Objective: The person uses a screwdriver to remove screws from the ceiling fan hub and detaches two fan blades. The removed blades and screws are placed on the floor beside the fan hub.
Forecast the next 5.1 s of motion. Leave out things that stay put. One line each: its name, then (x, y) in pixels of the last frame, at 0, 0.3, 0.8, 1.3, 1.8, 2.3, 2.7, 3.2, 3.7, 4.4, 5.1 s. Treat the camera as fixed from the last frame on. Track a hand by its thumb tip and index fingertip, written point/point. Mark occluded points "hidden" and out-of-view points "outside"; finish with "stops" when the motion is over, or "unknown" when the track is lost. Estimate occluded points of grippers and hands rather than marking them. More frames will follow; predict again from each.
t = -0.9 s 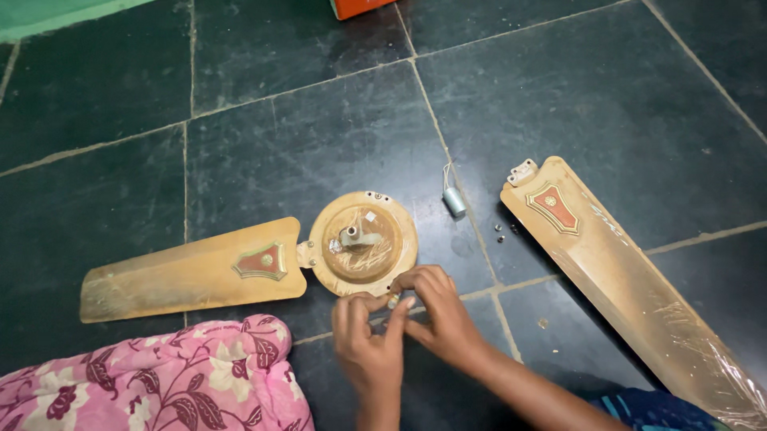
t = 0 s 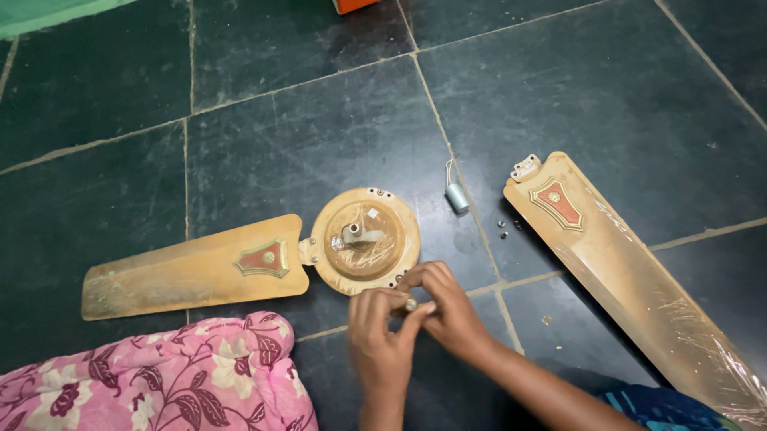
yellow-handled screwdriver: (409, 304) (402, 302) (392, 298) (395, 299) (398, 301) (402, 303) (406, 306) (420, 266) (416, 270) (493, 220) (509, 212)
left hand: (428, 304)/(402, 305) (419, 308)/(423, 280) (411, 304)/(386, 299) (409, 304)/(415, 272) (419, 306)/(384, 314) (406, 304)/(408, 281) (432, 305)/(399, 305) (335, 315)/(328, 311) (361, 308)/(385, 300) (393, 304)/(374, 284) (385, 286)/(377, 282)
right hand: (407, 312)/(407, 288) (426, 297)/(418, 248) (404, 313)/(405, 273) (417, 293)/(411, 259) (401, 311)/(405, 284) (411, 302)/(400, 272) (407, 309)/(404, 288) (428, 275)/(424, 241) (429, 278)/(413, 248) (523, 206)/(512, 199) (538, 204)/(527, 193)

